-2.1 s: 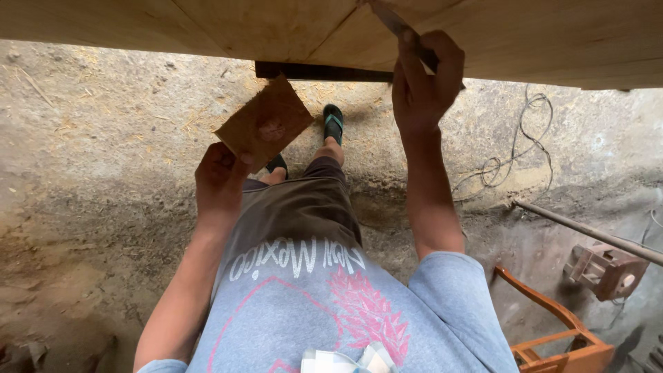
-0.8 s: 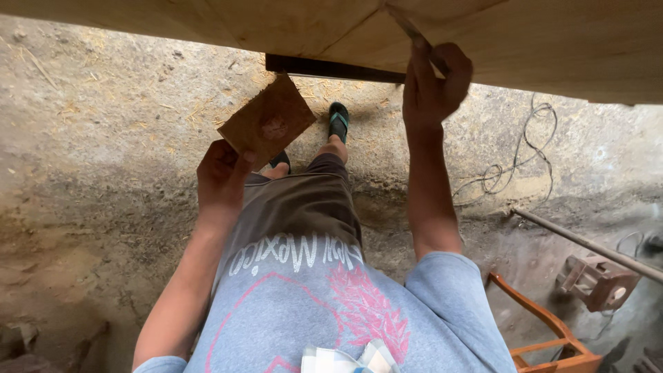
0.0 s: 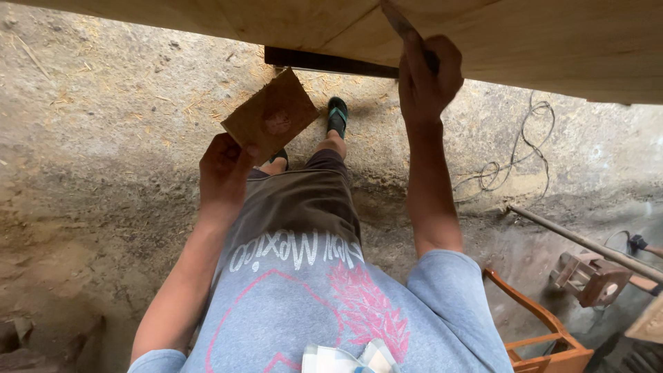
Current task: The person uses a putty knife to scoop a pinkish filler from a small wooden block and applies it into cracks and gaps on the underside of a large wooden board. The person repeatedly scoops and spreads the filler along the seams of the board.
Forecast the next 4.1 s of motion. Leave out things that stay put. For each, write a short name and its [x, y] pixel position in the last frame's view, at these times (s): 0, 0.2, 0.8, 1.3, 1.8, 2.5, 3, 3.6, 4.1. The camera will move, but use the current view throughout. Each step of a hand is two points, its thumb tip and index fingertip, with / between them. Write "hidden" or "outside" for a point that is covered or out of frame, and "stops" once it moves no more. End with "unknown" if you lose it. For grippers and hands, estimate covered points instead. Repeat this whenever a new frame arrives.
putty knife: [410, 36] [427, 46] [426, 30] [417, 33] [405, 56] [398, 35] [407, 36] [428, 30] [403, 37]
right hand: [412, 45]/[410, 38] [421, 45]/[419, 37] [424, 41]/[421, 29] [412, 40]/[411, 34] [404, 64]/[405, 50] [393, 40]/[394, 32] [408, 46]/[405, 38] [424, 48]/[430, 30] [405, 49]/[400, 36]

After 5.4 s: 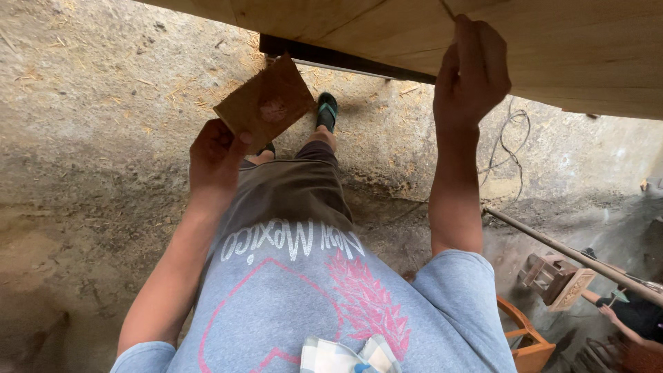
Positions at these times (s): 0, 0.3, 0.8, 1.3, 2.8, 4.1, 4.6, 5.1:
small wooden block with pink filler: [265, 105] [264, 104] [265, 103] [257, 100] [261, 101] [253, 98] [260, 93] [253, 94]
putty knife: [454, 18] [421, 24] [423, 33] [456, 35] [505, 21] [509, 31] outside [525, 8]
right hand: [464, 36]/[461, 17] [432, 39]/[428, 24] [431, 43]/[428, 29] [462, 53]/[458, 36] [469, 22]/[466, 8] [476, 27]/[477, 26] [541, 7]/[549, 5] [540, 25]/[519, 14]

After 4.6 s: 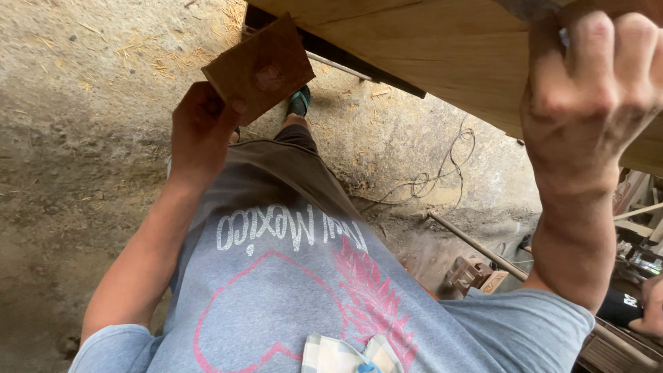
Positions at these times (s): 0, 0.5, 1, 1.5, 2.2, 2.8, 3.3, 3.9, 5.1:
small wooden block with pink filler: [260, 70] [252, 69] [290, 51] [288, 56] [255, 63] [263, 68] stops
putty knife: [539, 12] [538, 43] [344, 96] [318, 113] [452, 16] [478, 44] [493, 47] [493, 40] [441, 41]
left hand: [240, 102]/[231, 102] [232, 102]/[227, 100] [258, 90]/[257, 84] [256, 94]/[252, 82] [230, 95]/[225, 90] [237, 98]/[233, 93] [236, 96]/[232, 91] [239, 93]/[236, 87] [236, 94]/[232, 92]
right hand: [553, 44]/[560, 44] [546, 60]/[533, 46] [359, 119]/[357, 100] [339, 129]/[337, 111] [435, 28]/[454, 15] [468, 51]/[484, 36] [479, 68]/[497, 47] [482, 58]/[497, 33] [431, 58]/[449, 35]

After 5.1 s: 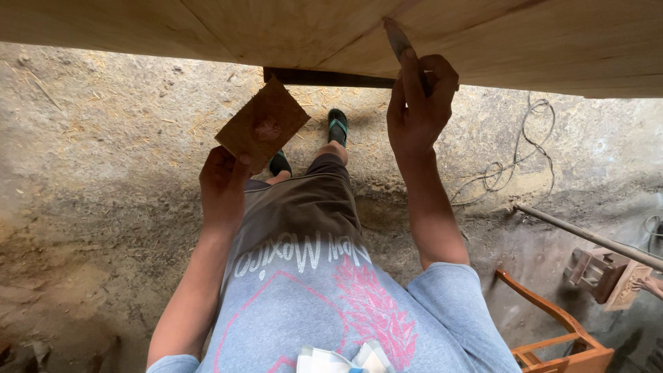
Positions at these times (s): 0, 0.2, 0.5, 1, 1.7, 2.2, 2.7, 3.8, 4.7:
small wooden block with pink filler: [263, 124] [263, 124] [264, 125] [275, 113] [284, 119] [271, 100] [216, 101] [261, 110] [277, 110]
putty knife: [407, 55] [404, 57] [391, 60] [334, 138] [340, 127] [344, 134] [276, 152] [313, 169] [320, 139]
left hand: [244, 157]/[244, 154] [245, 156]/[245, 153] [246, 157]/[246, 154] [259, 148]/[257, 145] [273, 158]/[268, 155] [252, 143]/[253, 131] [198, 139]/[209, 138] [241, 149]/[250, 144] [255, 153]/[260, 141]
right hand: [408, 71]/[408, 50] [405, 72]/[405, 52] [394, 75]/[391, 54] [353, 150]/[343, 136] [358, 142]/[343, 121] [353, 144]/[350, 123] [299, 160]/[288, 147] [336, 188]/[312, 171] [330, 153]/[333, 145]

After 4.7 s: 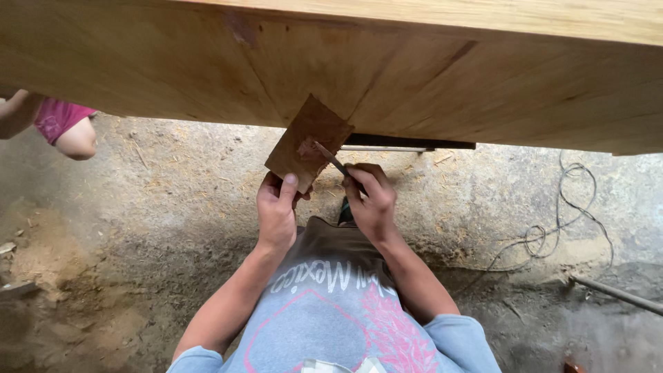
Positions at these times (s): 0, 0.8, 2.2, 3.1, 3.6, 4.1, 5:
putty knife: [341, 168] [367, 181] [441, 72] [424, 90] [422, 90] [364, 161] [344, 165]
right hand: [350, 180]/[351, 171] [373, 190]/[375, 183] [459, 82]/[450, 70] [440, 101]/[434, 90] [437, 102]/[430, 89] [377, 167]/[370, 157] [358, 178]/[352, 163]

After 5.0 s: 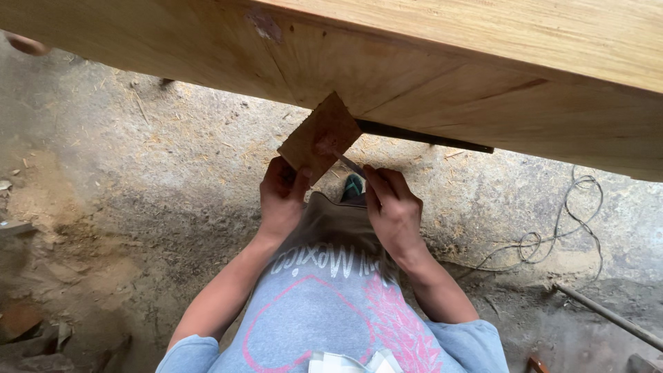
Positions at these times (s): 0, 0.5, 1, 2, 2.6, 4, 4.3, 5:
small wooden block with pink filler: [320, 138] [325, 139] [314, 152] stops
putty knife: [357, 170] [350, 183] [467, 108] [501, 108] [499, 102] [499, 107] [495, 102] [476, 119]
left hand: [306, 169]/[303, 165] [314, 172]/[304, 170] [301, 175]/[295, 176] [298, 173]/[293, 175] stops
right hand: [369, 186]/[366, 170] [363, 190]/[360, 175] [471, 123]/[471, 116] [501, 120]/[494, 103] [496, 107]/[492, 99] [488, 108]/[488, 96] [483, 110]/[484, 92] [467, 118]/[465, 109]

